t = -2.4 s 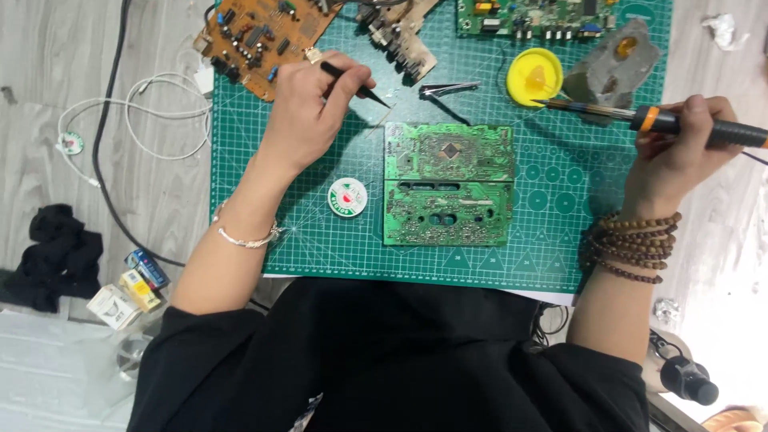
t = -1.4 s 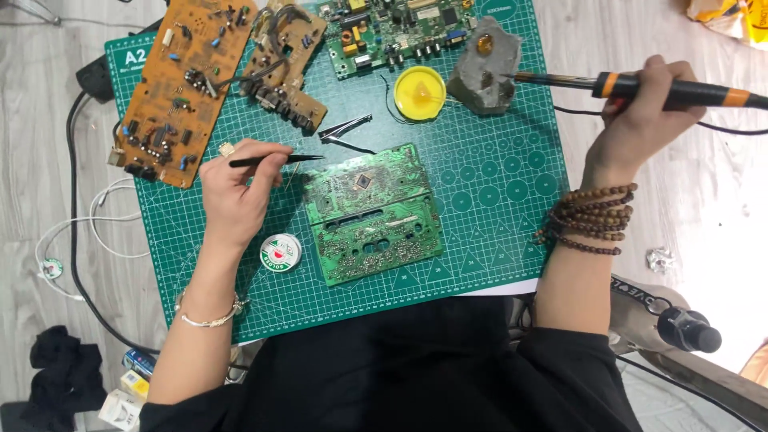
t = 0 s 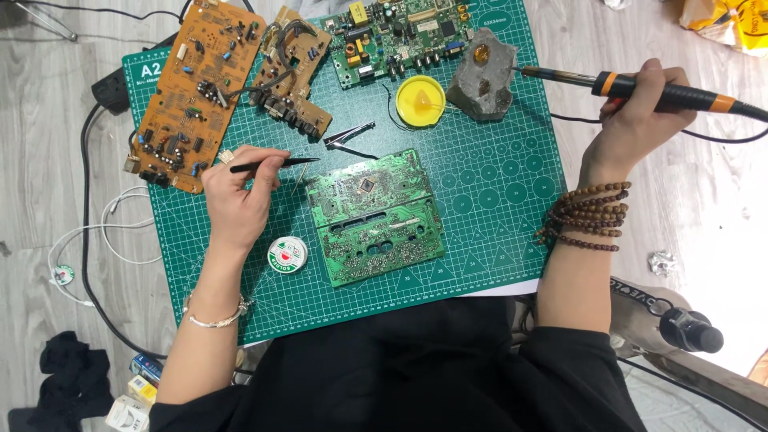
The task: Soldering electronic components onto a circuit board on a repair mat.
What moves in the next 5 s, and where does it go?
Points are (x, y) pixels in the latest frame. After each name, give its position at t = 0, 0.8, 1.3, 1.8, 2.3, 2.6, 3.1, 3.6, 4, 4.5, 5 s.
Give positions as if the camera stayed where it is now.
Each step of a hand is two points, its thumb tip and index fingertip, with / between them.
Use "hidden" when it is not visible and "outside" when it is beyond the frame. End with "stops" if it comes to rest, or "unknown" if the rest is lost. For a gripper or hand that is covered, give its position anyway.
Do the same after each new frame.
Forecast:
black and orange soldering iron: (622, 85) (619, 87) (618, 86) (614, 89) (594, 100) (590, 99) (603, 109) (600, 106) (591, 112) (594, 109) (548, 122)
black tweezers: (274, 163) (277, 165) (278, 167) (276, 164) (276, 170) (276, 171) (337, 167) (423, 145) stops
left hand: (280, 157)/(286, 155) (283, 159)/(289, 155) (284, 160)/(290, 156) (282, 159)/(288, 155) (281, 164)/(289, 160) (283, 166)/(289, 161) (338, 173)/(343, 161) (431, 151)/(436, 139) (428, 149)/(434, 139) (424, 148)/(427, 139) (421, 147)/(427, 138)
right hand: (653, 67)/(644, 87) (655, 65)/(644, 86) (653, 64)/(641, 86) (647, 67)/(638, 86) (621, 76)/(618, 93) (617, 75)/(613, 93) (626, 84)/(623, 103) (634, 91)/(655, 85) (630, 96)/(646, 88) (630, 94)/(640, 88) (565, 97)/(594, 86)

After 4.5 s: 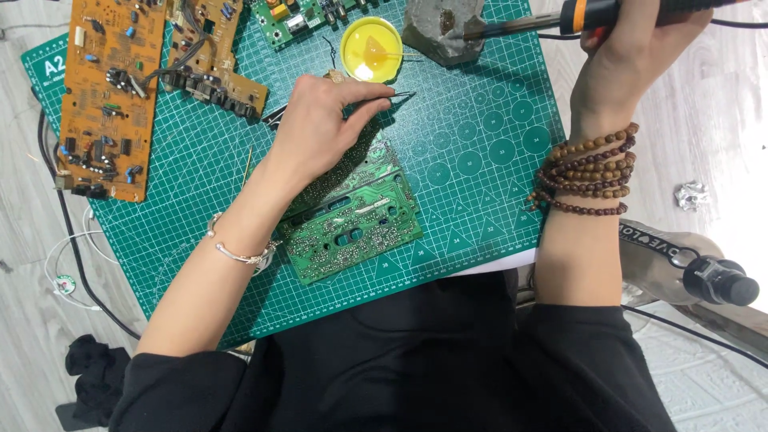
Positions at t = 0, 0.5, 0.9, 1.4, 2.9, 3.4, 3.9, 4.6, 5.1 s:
black and orange soldering iron: (596, 11) (534, 42) (523, 45) (524, 45) (547, 36) stops
black tweezers: (379, 101) (376, 98) (375, 98) (373, 98) (371, 97) (373, 97) (360, 89) (375, 95) (377, 96)
left hand: (382, 104)/(385, 92) (380, 103)/(384, 91) (380, 102)/(383, 90) (378, 101)/(383, 92) (378, 104)/(380, 94) (379, 103)/(381, 93) (368, 93)/(370, 80) (380, 102)/(383, 94) (383, 102)/(387, 93)
right hand: outside (554, 2)/outside (539, 5)/outside (545, 6)/outside (572, 3)/outside (570, 4)/outside outside (576, 2)/outside (574, 6)/outside

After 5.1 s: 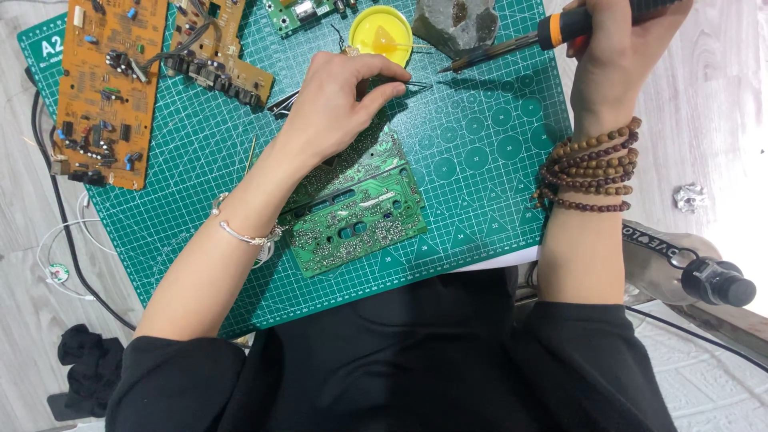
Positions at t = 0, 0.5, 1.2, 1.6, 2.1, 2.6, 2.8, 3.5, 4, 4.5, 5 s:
black and orange soldering iron: (572, 25) (575, 26) (575, 26) (578, 28) (584, 22) (521, 33) (432, 69) (393, 114) (385, 114) stops
black tweezers: (394, 82) (404, 84) (413, 84) (421, 85) (403, 87) outside outside (7, 202) stops
left hand: (399, 88)/(404, 79) (401, 91)/(405, 81) (404, 91)/(408, 81) (409, 92)/(414, 82) (398, 88)/(403, 81) (222, 163)/(227, 153) (216, 179)/(220, 172) (232, 175)/(237, 166) stops
right hand: outside outside outside outside outside outside/(524, 21) (438, 39)/(430, 55) (394, 91)/(392, 101) (385, 93)/(386, 103) stops

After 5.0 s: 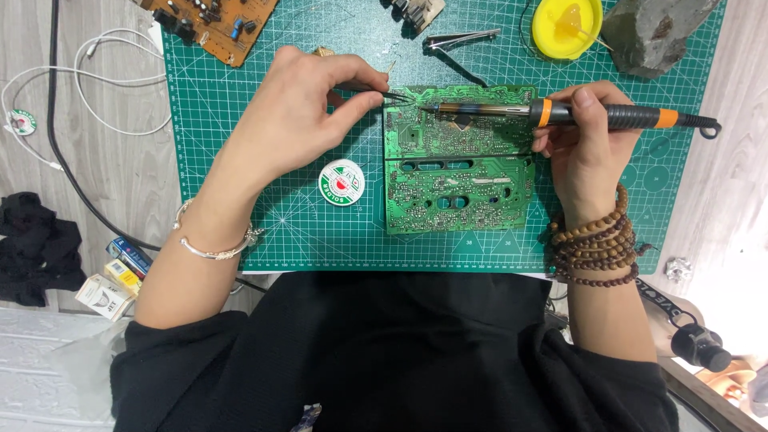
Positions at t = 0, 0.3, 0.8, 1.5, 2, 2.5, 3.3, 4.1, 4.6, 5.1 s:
black and orange soldering iron: (559, 113) (560, 112) (563, 113) (592, 111) (595, 104) (688, 102) outside hidden hidden hidden
black tweezers: (372, 91) (371, 88) (369, 89) (378, 94) (353, 120) (353, 120) hidden hidden hidden hidden
square green circuit board: (458, 158) (458, 158) (458, 158) (458, 158) (462, 151) (471, 150) (505, 216) (657, 297) (650, 286) (650, 279)
left hand: (372, 97)/(381, 86) (369, 93)/(378, 79) (369, 88)/(375, 74) (357, 80)/(352, 76) (411, 120)/(375, 107) (407, 108)/(400, 94) (378, 179)/(416, 67) unknown
right hand: (585, 93)/(566, 100) (587, 92)/(567, 98) (589, 93)/(571, 99) (626, 90)/(598, 100) (636, 76)/(601, 87) (761, 83)/(688, 67) unknown

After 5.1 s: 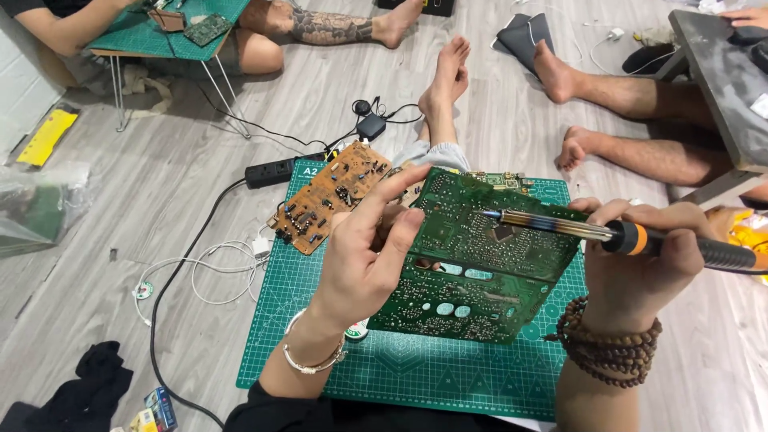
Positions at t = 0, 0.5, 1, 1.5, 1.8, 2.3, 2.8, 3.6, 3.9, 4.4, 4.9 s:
right hand: (685, 235)/(642, 228) (674, 215)/(650, 214) (676, 224)/(644, 219) (671, 223)/(640, 217) (670, 224)/(640, 220) (675, 221)/(642, 217) stops

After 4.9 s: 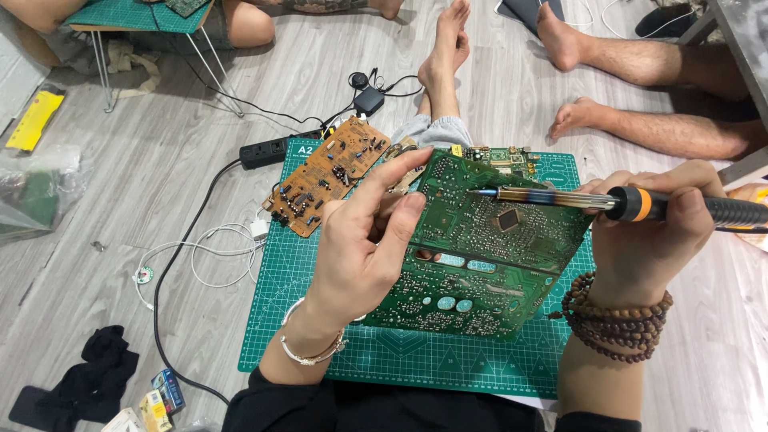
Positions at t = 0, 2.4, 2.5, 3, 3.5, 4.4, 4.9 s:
black and orange soldering iron: (647, 205) (669, 166) (672, 231) (613, 299) (567, 311) (589, 290) (589, 280)
square green circuit board: (476, 248) (449, 300) (452, 314) stops
left hand: (420, 203)/(429, 156) (401, 251)/(405, 227) (406, 272)/(408, 247) (419, 311)/(394, 267) (592, 326)/(575, 306) (584, 387)/(577, 342) outside
right hand: (686, 195)/(652, 193) (682, 255)/(686, 248) (690, 266)/(679, 240) (659, 326)/(627, 305) (601, 339)/(581, 326) (593, 312)/(604, 301) (594, 307)/(604, 289)

